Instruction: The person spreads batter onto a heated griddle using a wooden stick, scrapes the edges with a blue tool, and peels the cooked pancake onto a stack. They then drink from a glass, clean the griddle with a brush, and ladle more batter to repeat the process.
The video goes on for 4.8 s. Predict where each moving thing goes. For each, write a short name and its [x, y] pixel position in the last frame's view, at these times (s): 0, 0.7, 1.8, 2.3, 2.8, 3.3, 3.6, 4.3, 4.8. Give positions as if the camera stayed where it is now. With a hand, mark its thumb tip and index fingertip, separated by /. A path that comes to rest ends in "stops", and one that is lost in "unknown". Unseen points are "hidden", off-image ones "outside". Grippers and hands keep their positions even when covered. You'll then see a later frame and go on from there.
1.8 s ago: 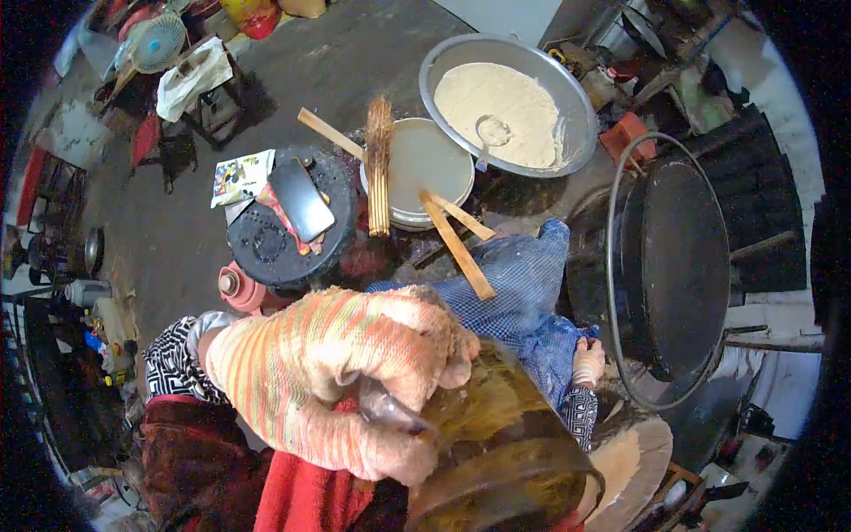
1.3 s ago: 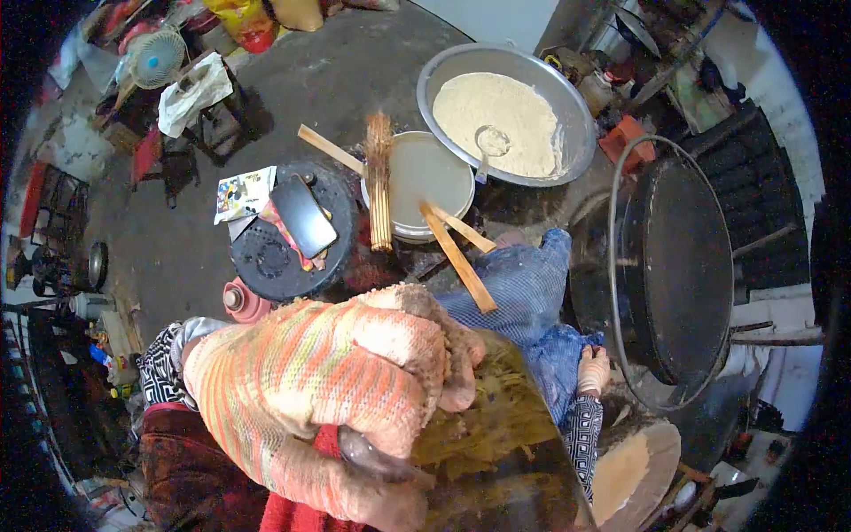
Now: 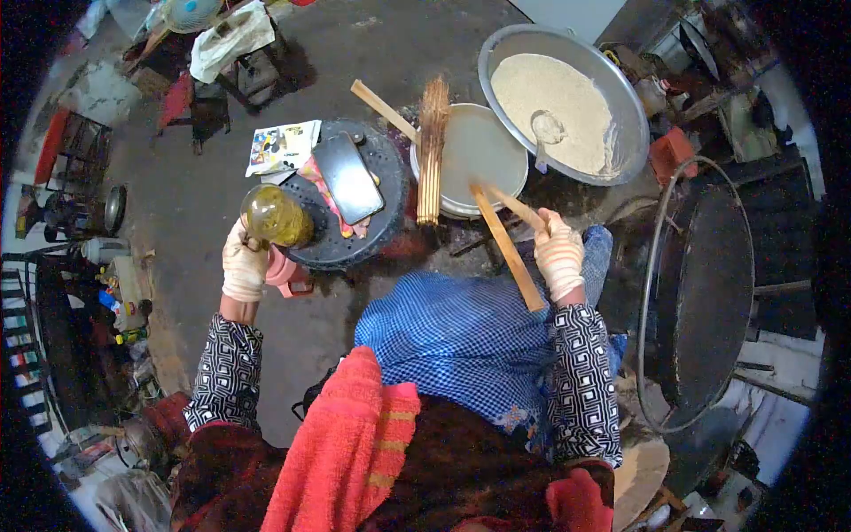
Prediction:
long wooden spreading stick: [516, 207] [533, 201] [612, 222] [697, 366] [645, 483] [660, 466] [685, 430] [687, 368] [684, 372]
metal ladle with blue handle: [543, 140] [543, 140] [543, 140] [543, 140] [543, 140] [543, 140] [543, 140] [581, 132] [588, 116]
left hand: [264, 234]/[264, 213] [435, 263]/[447, 229] [464, 179]/[464, 134] [646, 215]/[667, 206] [625, 212]/[634, 207] [623, 436]/[644, 426] [602, 174]/[590, 149] [574, 154]/[569, 151] [558, 116]/[572, 110]
right hand: [535, 229]/[538, 214] [556, 240]/[560, 240] [603, 319]/[587, 312] [611, 389]/[601, 388] [580, 453]/[574, 446] [588, 456]/[580, 447] [598, 437]/[588, 430] [595, 418]/[587, 416] [598, 417]/[589, 416]

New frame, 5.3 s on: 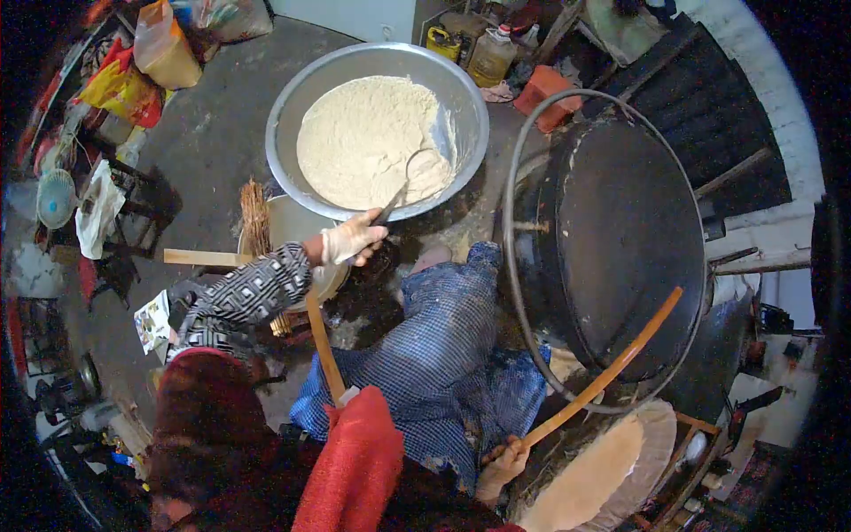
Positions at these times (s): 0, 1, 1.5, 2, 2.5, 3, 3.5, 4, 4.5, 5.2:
long wooden spreading stick: [612, 372] [642, 288] [666, 346] [669, 348] [598, 328] [593, 304] [618, 324] [620, 323] [615, 323] [645, 341]
metal ladle with blue handle: [400, 193] [327, 184] [586, 238] [626, 285] [357, 170] [341, 204] stops
left hand: [386, 234]/[389, 217] [296, 220]/[307, 226] [511, 323]/[528, 271] [549, 311]/[593, 306] [337, 226]/[333, 191] [515, 364]/[530, 343] [538, 399]/[548, 372] [541, 398]/[543, 367] [540, 381]/[538, 352] [551, 402]/[547, 369]
right hand: [522, 443]/[512, 439] [560, 354]/[555, 361] [587, 382]/[583, 384] [591, 382]/[595, 382] [567, 409]/[569, 408] [570, 375]/[570, 381] [591, 393]/[592, 398] [598, 392]/[595, 398] [596, 397]/[591, 401] [606, 400]/[604, 405]

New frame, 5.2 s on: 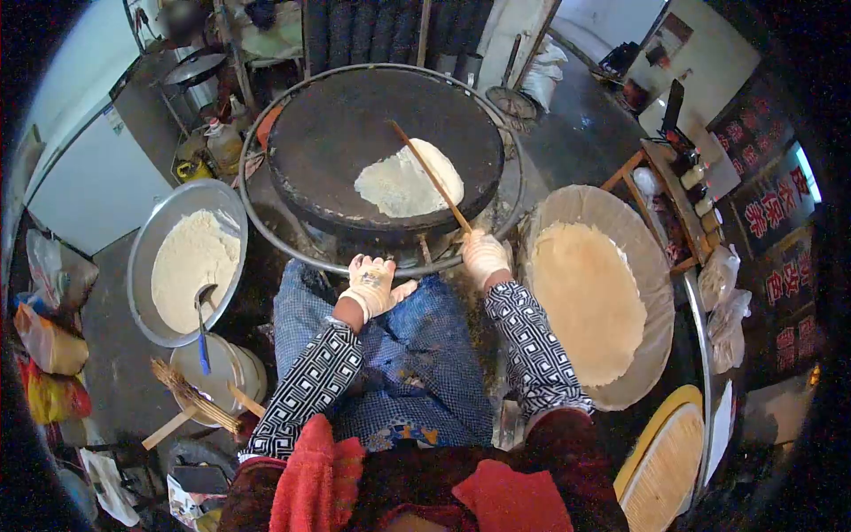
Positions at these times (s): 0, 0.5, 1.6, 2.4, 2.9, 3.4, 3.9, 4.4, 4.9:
long wooden spreading stick: [432, 177] [434, 173] [413, 179] [432, 170] [441, 173] [391, 202] [428, 177] [438, 172] [423, 180]
left hand: [413, 287]/[388, 273] [390, 284]/[367, 273] [409, 290]/[387, 277] [412, 282]/[388, 274] [386, 283]/[364, 269] [396, 280]/[371, 272] [411, 286]/[386, 271] [371, 276]/[353, 268] [406, 283]/[382, 276]

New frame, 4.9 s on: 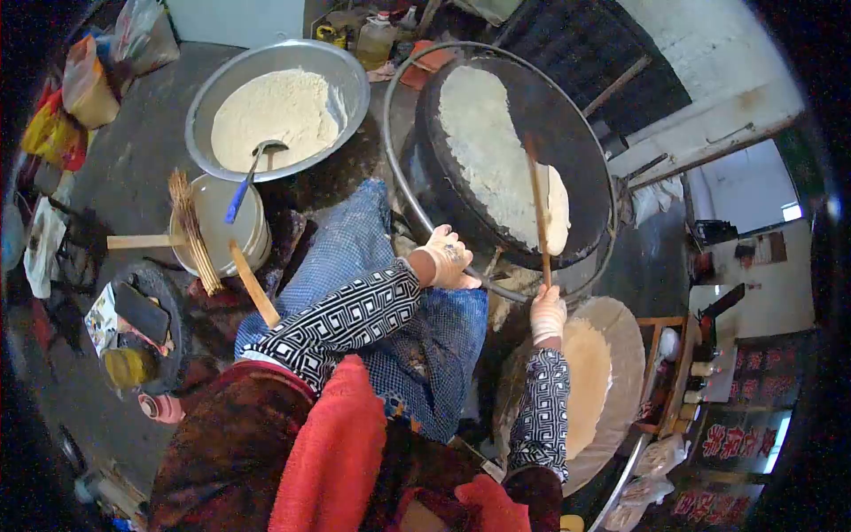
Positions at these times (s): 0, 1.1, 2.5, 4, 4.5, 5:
long wooden spreading stick: [540, 213] [554, 217] [557, 218] [547, 204] [553, 225] [542, 213]
left hand: [475, 285]/[456, 261] [482, 296]/[466, 273] [455, 269]/[443, 247] [455, 261]/[431, 245] [467, 284]/[450, 259] [454, 262]/[436, 243]

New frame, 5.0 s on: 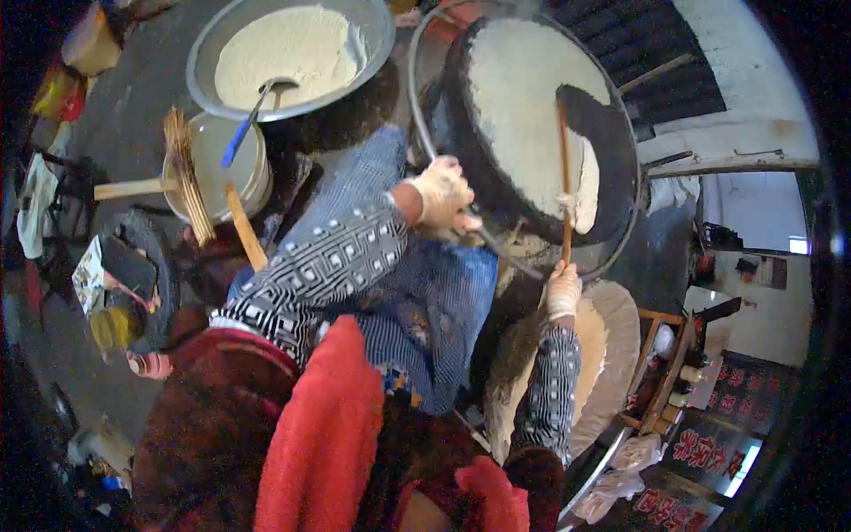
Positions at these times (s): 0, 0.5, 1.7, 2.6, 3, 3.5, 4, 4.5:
long wooden spreading stick: [566, 186] [581, 197] [575, 205] [565, 188] [585, 193] [567, 183] [585, 194] [583, 195]
left hand: [473, 226]/[454, 202] [479, 230]/[460, 208] [483, 257]/[470, 227] [478, 241]/[456, 219] [481, 247]/[465, 219] [464, 203]/[439, 187] [492, 248]/[471, 224] [477, 229]/[457, 206]

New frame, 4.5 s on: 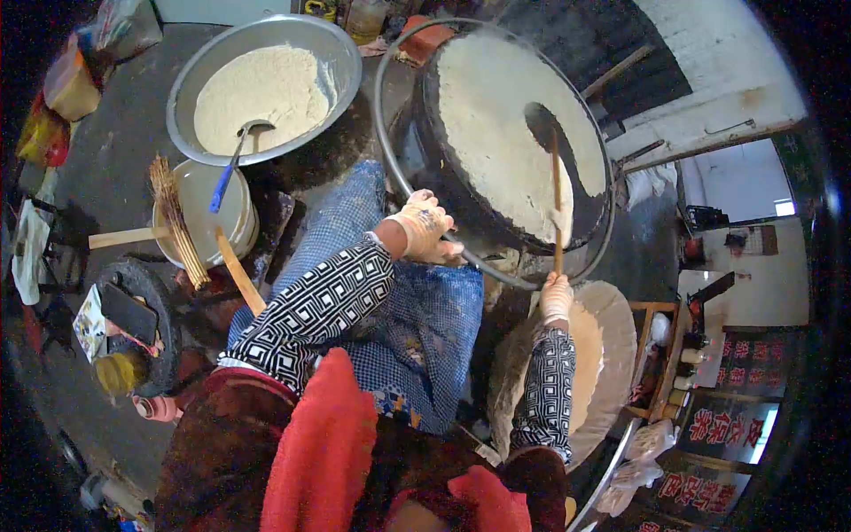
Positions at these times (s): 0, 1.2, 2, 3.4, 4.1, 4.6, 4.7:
long wooden spreading stick: [557, 202] [537, 199] [552, 210] [524, 185] [518, 175] [526, 188] [538, 182]
round black griddle with turning ring: [516, 140] [507, 154] [506, 149] [522, 147] [524, 139] [513, 136] [513, 137]
left hand: [457, 251]/[436, 231] [415, 216]/[424, 194] [411, 225]/[417, 197] [405, 222]/[415, 193] [382, 164]/[389, 136] [403, 217]/[413, 187] [399, 209]/[409, 180]
right hand: [551, 270]/[555, 279] [542, 275]/[547, 285] [543, 267]/[548, 278] [533, 263]/[539, 270] [547, 259]/[553, 259] [548, 267]/[555, 268] [555, 261]/[562, 264]

